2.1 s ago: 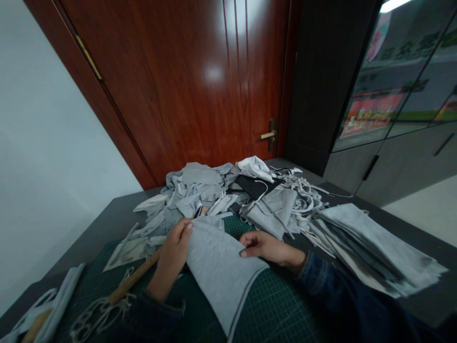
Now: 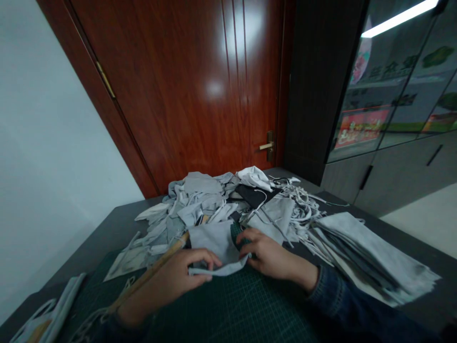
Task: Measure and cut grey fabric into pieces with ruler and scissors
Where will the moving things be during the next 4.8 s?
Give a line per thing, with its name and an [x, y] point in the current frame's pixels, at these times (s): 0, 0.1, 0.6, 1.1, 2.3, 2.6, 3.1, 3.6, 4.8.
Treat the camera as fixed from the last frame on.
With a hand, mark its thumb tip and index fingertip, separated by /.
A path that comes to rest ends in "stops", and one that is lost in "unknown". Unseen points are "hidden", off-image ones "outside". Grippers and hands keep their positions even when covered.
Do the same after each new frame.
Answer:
grey fabric piece: [216, 250] [220, 261] [225, 280] [224, 264] [226, 260] [215, 261] [216, 269] [213, 270] [224, 283]
left hand: [210, 279]/[213, 278] [215, 302]/[220, 295] [211, 301]/[210, 298] [215, 255]/[211, 250] [221, 248]/[226, 243] [212, 236]/[212, 236] [213, 239]/[210, 237] [207, 235]/[202, 241] [222, 246]/[215, 254]
right hand: [247, 262]/[238, 263] [253, 278]/[240, 284] [249, 271]/[239, 270] [236, 245]/[232, 244] [227, 247]/[227, 238] [230, 243]/[230, 238] [226, 242]/[236, 247] [228, 237]/[236, 248] [216, 251]/[222, 240]

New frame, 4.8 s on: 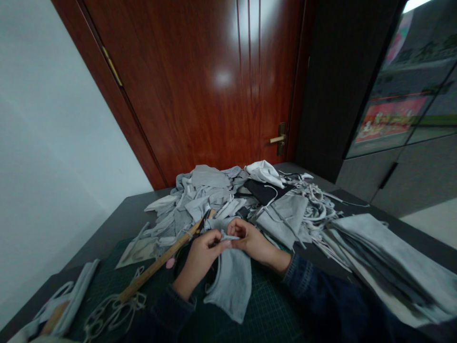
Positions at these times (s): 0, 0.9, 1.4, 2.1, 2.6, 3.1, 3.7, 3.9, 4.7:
grey fabric piece: [231, 280] [227, 274] [231, 274] [229, 278] [226, 268] [240, 268] [237, 265] [239, 265] [234, 266]
left hand: [229, 242]/[222, 249] [221, 236]/[219, 226] [218, 236]/[218, 235] [216, 238]/[214, 234] [226, 238]/[223, 235] [226, 235]/[226, 236] [220, 243]/[223, 243] [225, 238]/[229, 239] [228, 239]/[222, 236]
right hand: [224, 247]/[230, 236] [223, 244]/[229, 241] [228, 241]/[219, 233] [225, 246]/[218, 224] [229, 235]/[230, 237] [226, 235]/[234, 238] [228, 228]/[234, 236] [229, 229]/[233, 234] [230, 232]/[226, 219]

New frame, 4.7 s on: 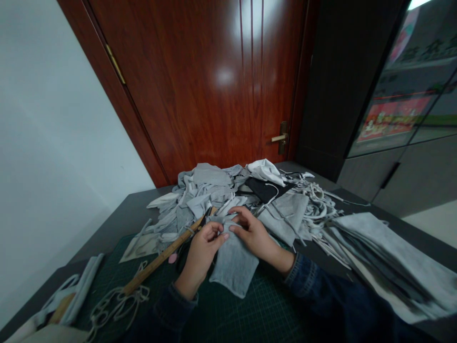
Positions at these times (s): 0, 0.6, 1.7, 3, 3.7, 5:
grey fabric piece: [234, 261] [235, 261] [243, 251] [239, 246] [241, 243] [235, 243]
left hand: [229, 235]/[223, 233] [229, 235]/[222, 236] [234, 251]/[235, 242] [232, 246]/[217, 252] [230, 249]/[217, 254] [225, 237]/[215, 241]
right hand: [231, 229]/[227, 216] [228, 230]/[230, 229] [241, 213]/[243, 213] [241, 211]/[245, 212] [247, 207]/[251, 210] [246, 212]/[249, 211]

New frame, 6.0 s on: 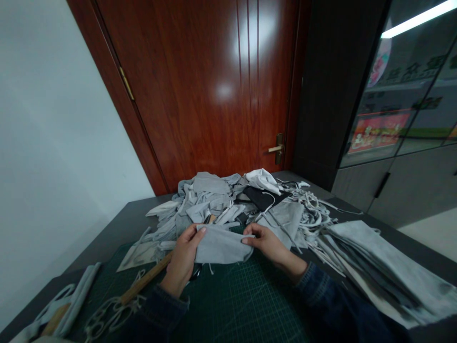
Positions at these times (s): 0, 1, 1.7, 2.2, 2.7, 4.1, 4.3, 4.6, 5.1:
grey fabric piece: [223, 245] [235, 262] [232, 263] [235, 264] [233, 264] [231, 260] [233, 263] [236, 270] [236, 270]
left hand: [207, 229]/[207, 228] [208, 248]/[215, 236] [204, 253]/[212, 243] [224, 257]/[232, 245] [211, 290]/[229, 265] [206, 249]/[204, 249] unknown
right hand: [241, 240]/[246, 239] [253, 243]/[245, 234] [227, 308]/[226, 264] [234, 303]/[235, 259] [245, 279]/[240, 266] [255, 242]/[253, 248] [255, 241]/[256, 246] [256, 244]/[257, 248] [257, 247]/[257, 248]

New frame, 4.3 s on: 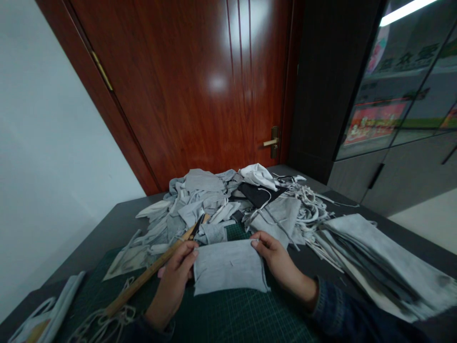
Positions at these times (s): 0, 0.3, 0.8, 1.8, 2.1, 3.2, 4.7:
grey fabric piece: [228, 267] [231, 273] [232, 273] [226, 267] [226, 267] [231, 262] [350, 226]
right hand: [251, 242]/[252, 246] [252, 245]/[253, 248] [254, 246]/[254, 248] [249, 245]/[255, 244] [250, 244]/[256, 243] [251, 257]/[246, 245] [398, 252]/[396, 223]

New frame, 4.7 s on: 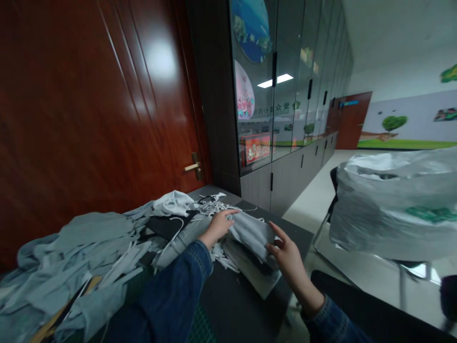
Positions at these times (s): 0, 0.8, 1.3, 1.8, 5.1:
grey fabric piece: [251, 233] [264, 242] [260, 249] stops
right hand: [267, 246]/[267, 223] [252, 254]/[259, 241] [161, 291]/[153, 292] [109, 336]/[89, 332] [110, 300]/[126, 285]

